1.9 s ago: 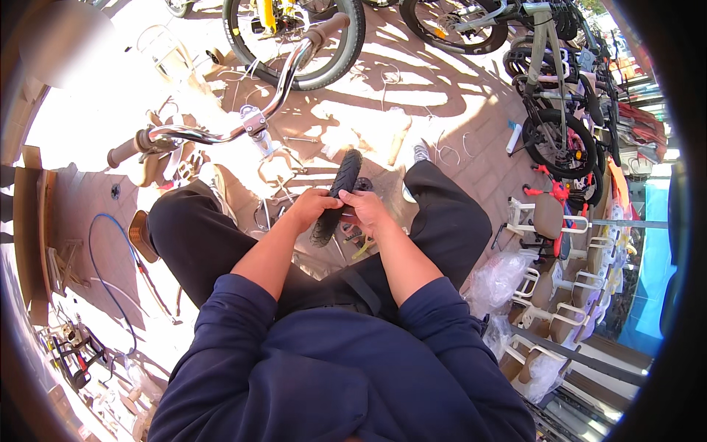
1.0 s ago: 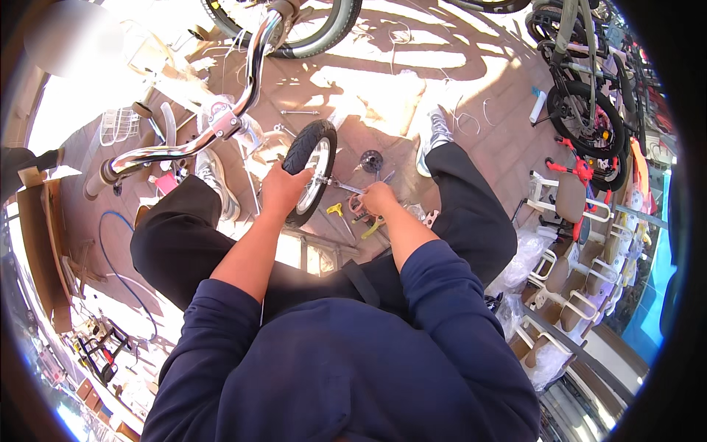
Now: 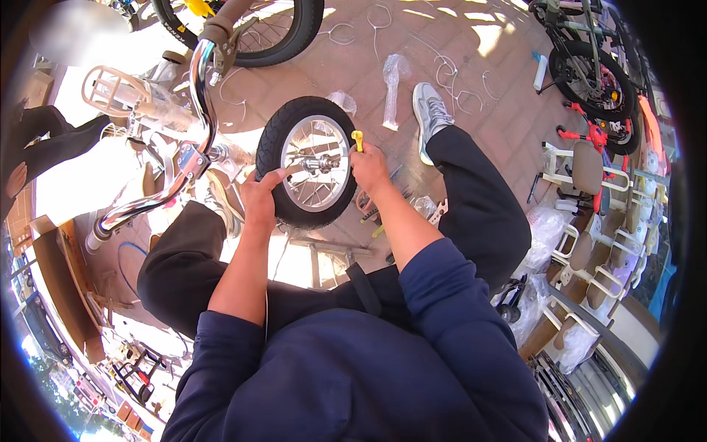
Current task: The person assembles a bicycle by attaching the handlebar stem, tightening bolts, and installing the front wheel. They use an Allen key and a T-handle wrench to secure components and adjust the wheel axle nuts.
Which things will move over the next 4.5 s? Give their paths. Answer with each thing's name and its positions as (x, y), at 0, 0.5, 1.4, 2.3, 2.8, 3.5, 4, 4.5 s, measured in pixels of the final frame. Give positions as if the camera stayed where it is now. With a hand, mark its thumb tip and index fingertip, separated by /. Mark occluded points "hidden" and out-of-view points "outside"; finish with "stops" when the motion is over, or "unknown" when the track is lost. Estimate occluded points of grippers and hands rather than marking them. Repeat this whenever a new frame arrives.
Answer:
small bicycle wheel with black tire: (308, 162) (315, 143) (325, 148) (321, 159) (327, 160) (330, 161) (328, 158) (313, 186)
yellow T-handle wrench: (358, 140) (310, 164) (318, 179) (326, 220) (326, 220) (314, 228) (313, 223) (342, 200)
left hand: (278, 171)/(277, 165) (282, 194)/(273, 170) (267, 236)/(260, 187) (282, 248)/(261, 197) (282, 254)/(263, 197) (288, 253)/(266, 199) (285, 246)/(265, 196) (309, 187)/(315, 190)
right hand: (350, 155)/(349, 156) (296, 169)/(297, 177) (300, 181)/(302, 181) (334, 199)/(321, 201) (334, 193)/(319, 200) (333, 197)/(332, 223) (331, 194)/(326, 217) (316, 177)/(331, 195)

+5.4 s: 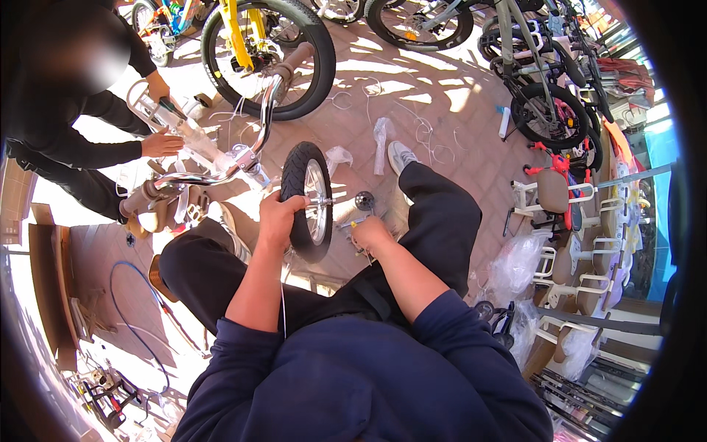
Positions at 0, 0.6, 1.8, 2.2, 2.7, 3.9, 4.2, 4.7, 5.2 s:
small bicycle wheel with black tire: (307, 201) (321, 174) (341, 176) (343, 175) (338, 166) (326, 170) (346, 176) (372, 188) (364, 191)
left hand: (302, 199)/(299, 196) (287, 206)/(291, 183) (316, 219)/(316, 195) (331, 222)/(327, 204) (330, 218)/(323, 200) (320, 205)/(311, 196) (333, 212)/(331, 193) (326, 204)/(331, 190) (318, 188)/(334, 186)
right hand: (353, 230)/(356, 233) (315, 196)/(311, 196) (326, 196)/(320, 200) (330, 199)/(334, 208) (335, 192)/(333, 200) (367, 169)/(372, 170) (362, 169)/(346, 174) (371, 167)/(352, 165) (365, 184)/(354, 183)

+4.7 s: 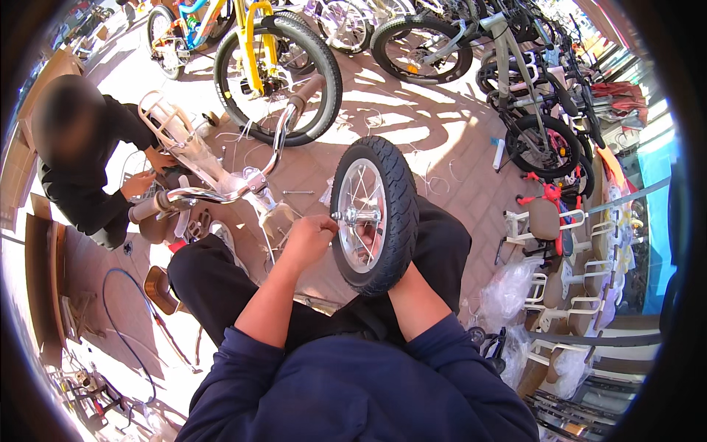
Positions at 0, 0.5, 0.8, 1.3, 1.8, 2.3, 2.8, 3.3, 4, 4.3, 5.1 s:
small bicycle wheel with black tire: (373, 215) (364, 218) (354, 223) (357, 220) (329, 208) (318, 211) (322, 213) (329, 211) (346, 225) (333, 231) (313, 231)
pale pink child's bicycle with chrome handlebar: (258, 193) (258, 193) (258, 193) (258, 193) (258, 193) (258, 193) (258, 193) (258, 193) (258, 193) (255, 190) (231, 157)
left hand: (328, 229)/(333, 216) (321, 213)/(336, 212) (318, 214)/(331, 215) (316, 219)/(323, 218) (303, 208)/(316, 209) (284, 209)/(301, 204) (293, 204)/(307, 211) (295, 203)/(300, 221) (287, 254)/(280, 254) (275, 235)/(262, 230) (284, 186)/(273, 191)
right hand: (373, 196)/(355, 193) (365, 212)/(355, 210) (362, 209)/(349, 215) (370, 200)/(360, 214) (366, 208)/(343, 202) (358, 207)/(342, 210) (363, 208)/(344, 207) (359, 208)/(354, 210) (339, 226)/(355, 224) (329, 242)/(350, 238) (322, 240)/(334, 230)

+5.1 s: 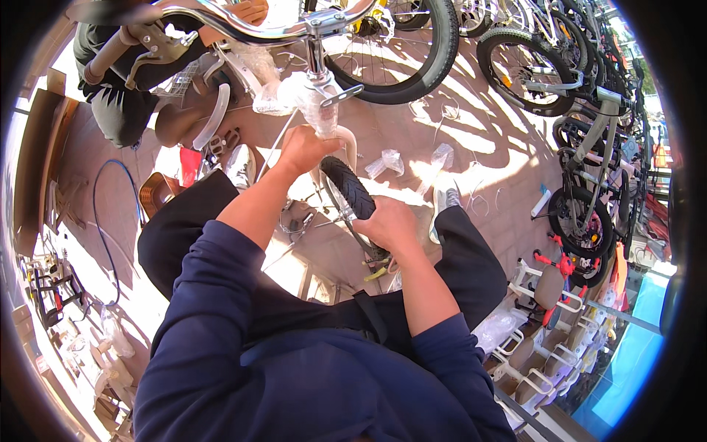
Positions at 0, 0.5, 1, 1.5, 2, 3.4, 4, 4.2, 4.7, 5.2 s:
small bicycle wheel with black tire: (356, 210) (345, 189) (349, 190) (348, 191) (335, 176) stops
pale pink child's bicycle with chrome handlebar: (314, 102) (309, 110) (319, 120) (324, 116) (313, 97) stops
brake caliper with cable: (294, 221) (294, 221) (294, 221) (294, 221) hidden (294, 228) (337, 226) (342, 214) (372, 173) (355, 146)
left hand: (343, 145)/(326, 143) (344, 149)/(327, 148) (347, 157)/(332, 155) (336, 161)/(320, 148) (327, 181)/(339, 192) (282, 234)/(281, 231) (319, 233)/(324, 223) (321, 219)/(334, 209) (360, 165)/(359, 169) (344, 136)/(344, 146)
right hand: (361, 223)/(375, 215) (346, 202)/(361, 195) (340, 205)/(360, 199) (377, 191)/(372, 188) (353, 182)/(346, 176) (381, 215)/(381, 204) (349, 230)/(343, 210) (362, 217)/(357, 208) (386, 175)/(384, 160) (363, 135)/(357, 141)

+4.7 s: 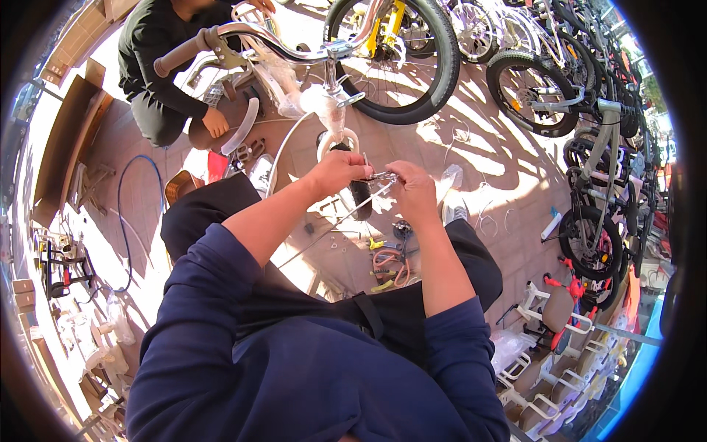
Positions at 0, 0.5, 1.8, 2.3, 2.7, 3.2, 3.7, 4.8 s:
small bicycle wheel with black tire: (351, 186) (351, 186) (346, 174) (348, 165) (330, 166) (329, 165) (341, 164) (341, 164)
pale pink child's bicycle with chrome handlebar: (327, 104) (327, 104) (327, 106) (340, 118) (347, 109) (352, 111) (330, 103) (330, 103)
brake caliper with cable: (380, 180) (367, 157) (355, 146) hidden hidden hidden hidden hidden
white fender with wire stay: (242, 127) (242, 127) (242, 127) (242, 127) (252, 130) (237, 132) (170, 125) (421, 235)
left hand: (369, 172)/(369, 176) (357, 147)/(357, 156) (354, 157)/(327, 143) (321, 191)/(327, 189) (233, 167)/(234, 166) (214, 159)/(216, 155) (109, 173)/(105, 171) (396, 281)/(432, 216)
right hand: (392, 181)/(390, 168) (375, 148)/(369, 154) (345, 170)/(364, 146) (352, 165)/(364, 139) (365, 172)/(381, 142) (375, 167)/(383, 139) (354, 181)/(361, 159) (467, 226)/(441, 225)

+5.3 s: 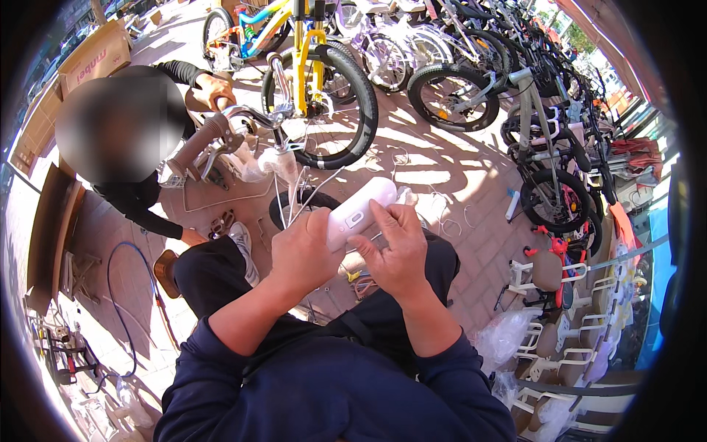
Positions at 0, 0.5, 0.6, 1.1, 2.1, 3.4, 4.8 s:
small bicycle wheel with black tire: (303, 209) (303, 209) (303, 209) (303, 209) (310, 215) (307, 212) (324, 203)
white fender with wire stay: (356, 214) (356, 208) (354, 206) (342, 202) (257, 221) (240, 219) (230, 217)
left hand: (341, 241)/(328, 216) (345, 230)/(332, 225) (344, 229)/(331, 226) (329, 234)/(313, 217) (237, 234)/(243, 212) (233, 222)/(241, 206) (238, 219)/(242, 204)
right hand: (356, 232)/(378, 202) (351, 224)/(361, 223) (351, 222)/(360, 222) (370, 217)/(381, 205) (340, 219)/(347, 214) (333, 204)/(339, 200) (391, 314)/(393, 311)

